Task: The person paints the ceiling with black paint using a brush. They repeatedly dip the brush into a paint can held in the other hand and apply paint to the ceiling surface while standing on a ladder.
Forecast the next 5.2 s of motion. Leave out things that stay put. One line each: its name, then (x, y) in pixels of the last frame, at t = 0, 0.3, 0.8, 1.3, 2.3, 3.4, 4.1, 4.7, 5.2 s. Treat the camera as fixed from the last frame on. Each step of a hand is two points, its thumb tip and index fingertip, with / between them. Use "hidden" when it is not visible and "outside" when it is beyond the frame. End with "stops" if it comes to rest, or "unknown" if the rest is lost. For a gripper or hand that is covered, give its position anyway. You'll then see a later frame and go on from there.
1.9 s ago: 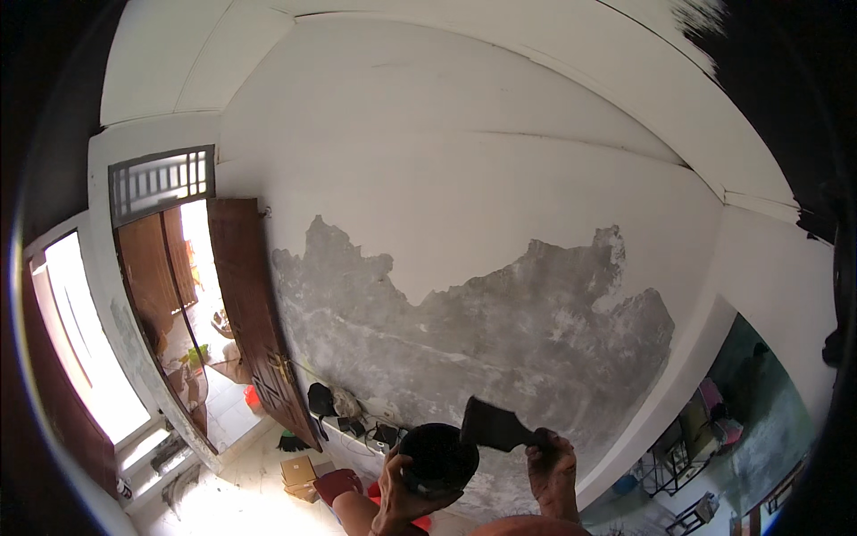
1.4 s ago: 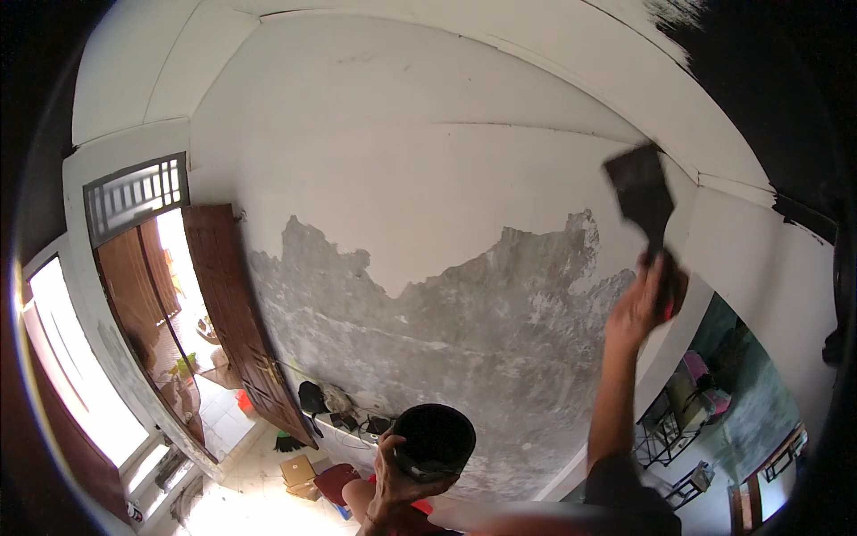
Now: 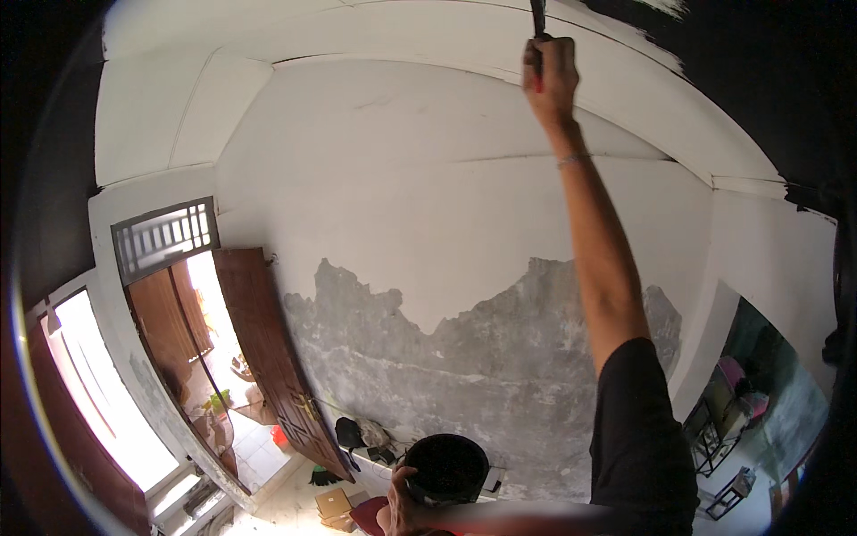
paintbrush with red-tipped handle: (538, 19) (707, 108) (510, 10) (605, 30) (557, 23) (670, 76) (621, 49) (639, 302) (493, 484)
black paint can: (445, 470) (456, 459) (433, 467) (420, 473) (386, 482) (386, 493) (412, 498) (423, 492) (445, 501)
left hand: (460, 502)/(408, 466) (468, 492)/(420, 455) (458, 497)/(402, 461) (439, 498)/(381, 459) (417, 512)/(350, 474) (414, 525)/(352, 489) (437, 531)/(376, 494) (452, 529)/(388, 491) (471, 526)/(414, 497)
right hand: (527, 52)/(531, 40) (691, 117)/(703, 113) (493, 37)/(500, 30) (611, 54)/(614, 43) (551, 51)/(554, 40) (654, 89)/(664, 88) (610, 73)/(612, 63) (659, 328)/(666, 315) (480, 488)/(481, 474)

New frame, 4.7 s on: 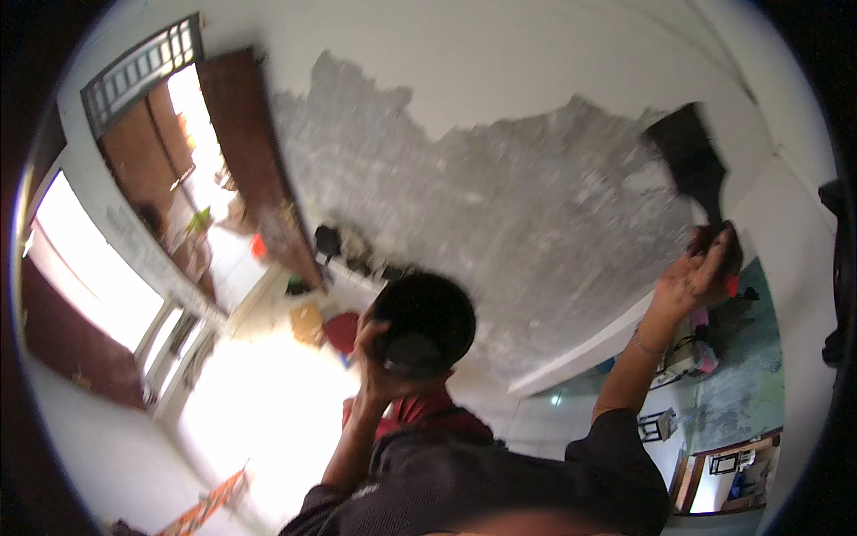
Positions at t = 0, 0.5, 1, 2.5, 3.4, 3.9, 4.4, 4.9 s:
paintbrush with red-tipped handle: (708, 198) (512, 335) (481, 349) (551, 323) (535, 317) (521, 302) (536, 308) (525, 296)
black paint can: (420, 326) (447, 344) (459, 362) (473, 330) (465, 330) (448, 320) (471, 312) (462, 312)
left hand: (443, 375)/(382, 323) (466, 376)/(416, 336) (463, 367)/(440, 339) (487, 366)/(447, 322) (480, 361)/(442, 323) (459, 340)/(425, 304) (462, 338)/(425, 295) (470, 341)/(433, 296)
right hand: (720, 237)/(726, 229) (495, 337)/(501, 320) (477, 356)/(481, 339) (574, 311)/(583, 303) (557, 308)/(565, 301) (562, 289)/(563, 294) (558, 300)/(565, 295) (548, 290)/(556, 286)

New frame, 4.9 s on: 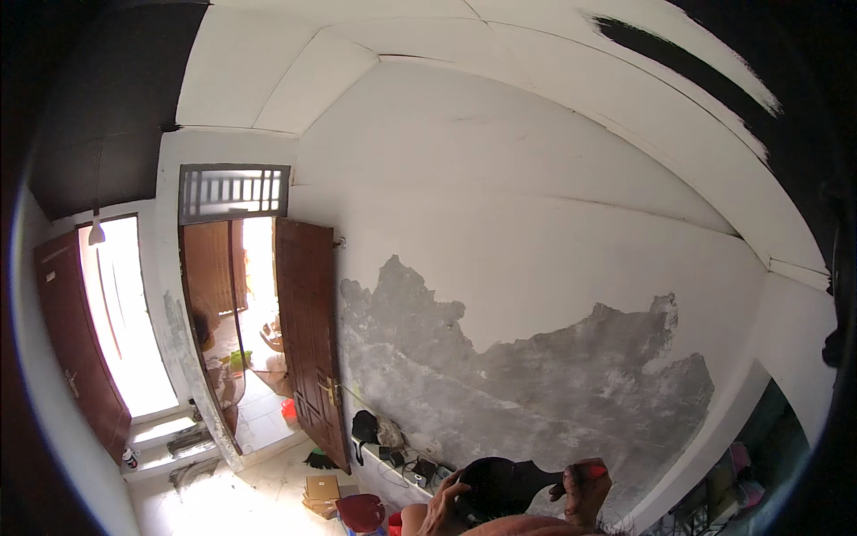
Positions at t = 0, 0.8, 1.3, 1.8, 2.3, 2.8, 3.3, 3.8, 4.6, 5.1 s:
paintbrush with red-tipped handle: (546, 478) (535, 487) (543, 494) (542, 490) (543, 480) (561, 478) (558, 466) (656, 225) (603, 44) (620, 63)
black paint can: (490, 490) (485, 496) (491, 505) (487, 505) (478, 498) (485, 485) (486, 474) (473, 481) (445, 471) (419, 468)
left hand: (495, 514)/(468, 476) (486, 526)/(459, 487) outside/(467, 494) (487, 532)/(465, 488) (469, 530)/(447, 488) (492, 522)/(458, 476) (500, 502)/(464, 455) (485, 513)/(447, 468) (452, 504)/(413, 458) (435, 497)/(395, 448)
right hand: (566, 472)/(574, 468) (553, 476)/(562, 471) (567, 481)/(576, 476) (563, 477)/(568, 479) (573, 473)/(573, 472) (587, 471)/(591, 479) (590, 467)/(580, 468) (654, 256)/(666, 249) (609, 65)/(611, 54) (593, 70)/(605, 73)

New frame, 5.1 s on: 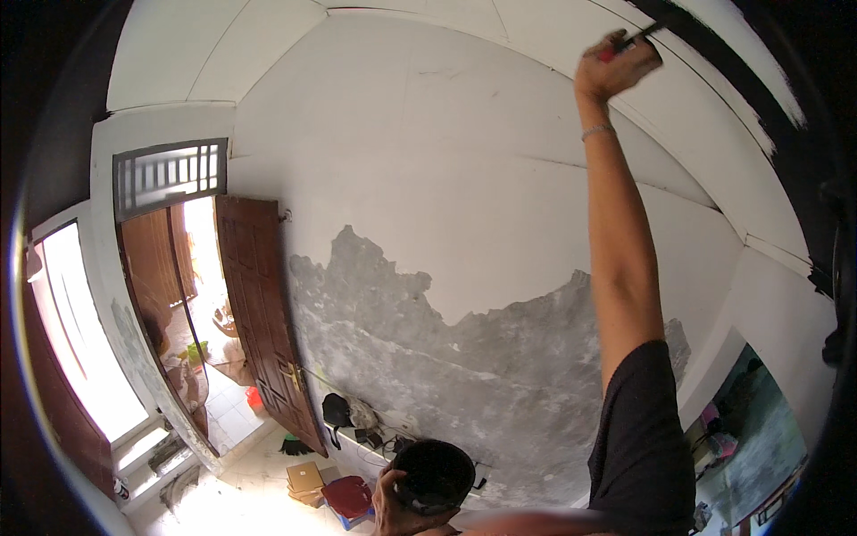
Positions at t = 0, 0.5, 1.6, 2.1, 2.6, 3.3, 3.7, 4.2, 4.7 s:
paintbrush with red-tipped handle: (645, 32) outside outside outside outside outside (588, 34) outside outside
black paint can: (431, 478) (419, 454) (372, 444) (357, 423) (366, 428) hidden hidden (337, 438) (354, 428)
left hand: (454, 504)/(402, 464) (443, 492)/(384, 443) (404, 485)/(329, 434) (391, 472)/(316, 412) (396, 476)/(322, 418) unknown
right hand: (612, 33)/(627, 39) (529, 17)/(534, 7) (547, 16)/(551, 5) (523, 5)/outside (549, 20)/(551, 5) outside (561, 40)/(575, 35) outside outside

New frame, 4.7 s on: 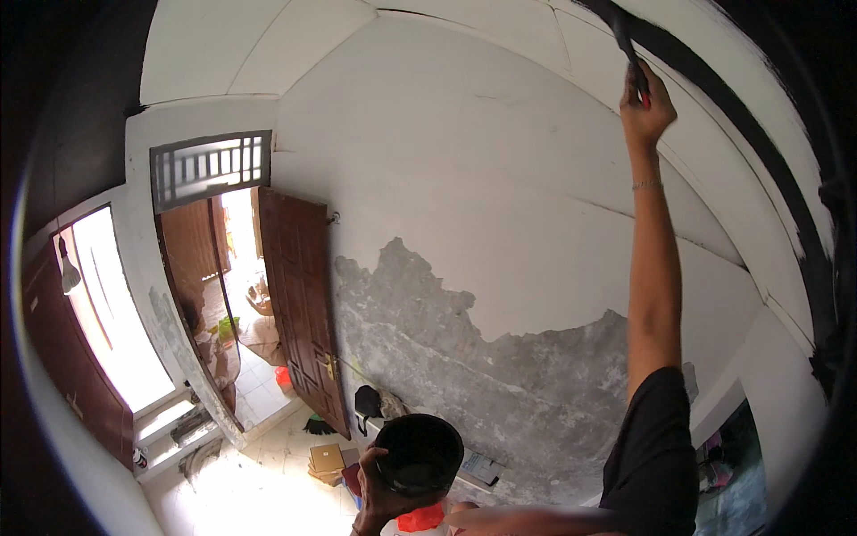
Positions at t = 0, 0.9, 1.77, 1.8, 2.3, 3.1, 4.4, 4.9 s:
paintbrush with red-tipped handle: (631, 56) (536, 17) (643, 70) (657, 87) (744, 269) (531, 437) (532, 424) (560, 433)
black paint can: (416, 456) (395, 464) (414, 465) (413, 468) (448, 459) (511, 440) (515, 439) (542, 448)
left hand: (438, 488)/(383, 448) (421, 499)/(361, 463) (434, 500)/(380, 459) (434, 500)/(380, 459) (459, 494)/(417, 447) (515, 478)/(489, 428) (508, 473)/(491, 420) (532, 479)/(525, 429)
right hand: (626, 68)/(635, 61) (537, 42)/(544, 33) (632, 93)/(642, 84) (646, 104)/(656, 96) (732, 283)/(743, 283) (566, 435)/(574, 423) (490, 486)/(490, 491) outside

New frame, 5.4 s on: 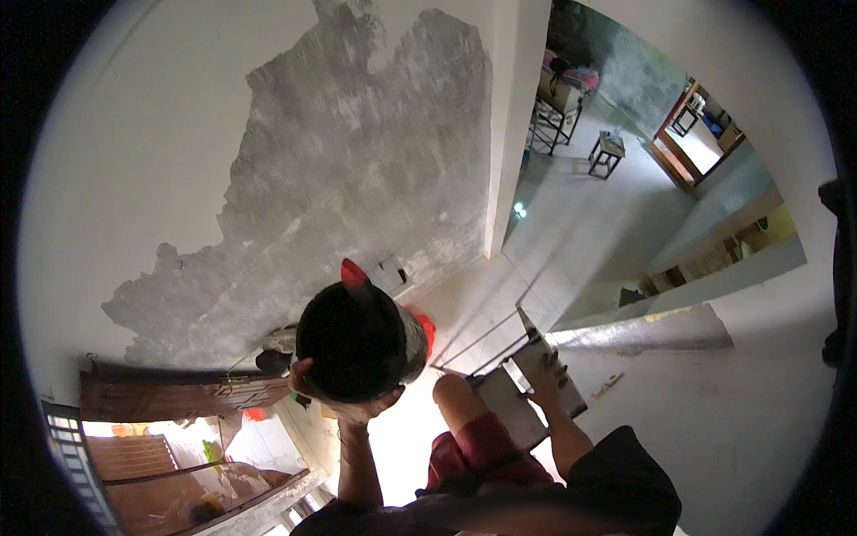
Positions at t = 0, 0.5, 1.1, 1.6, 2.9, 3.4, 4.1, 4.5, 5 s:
paintbrush with red-tipped handle: (364, 299) (317, 325) (288, 318) (350, 313) (355, 400) (356, 422) (324, 404) (348, 455) (357, 448)
black paint can: (359, 342) (327, 372) (297, 371) (338, 361) (375, 407) (371, 416) (358, 407) (329, 410) (335, 398)
left hand: (397, 381)/(308, 362) (364, 407)/(274, 393) (339, 398)/(250, 391) (400, 404)/(297, 379) (445, 433)/(313, 431) (445, 442)/(305, 433) (434, 438)/(285, 416) (414, 431)/(266, 431) (413, 421)/(271, 417)
right hand: (519, 397)/(548, 356) (539, 401)/(572, 370) (552, 386)/(573, 361) (591, 336)/(606, 323) (373, 410)/(352, 379) (376, 442)/(352, 406) (362, 414)/(315, 401) (353, 465)/(340, 438) (363, 451)/(353, 429)

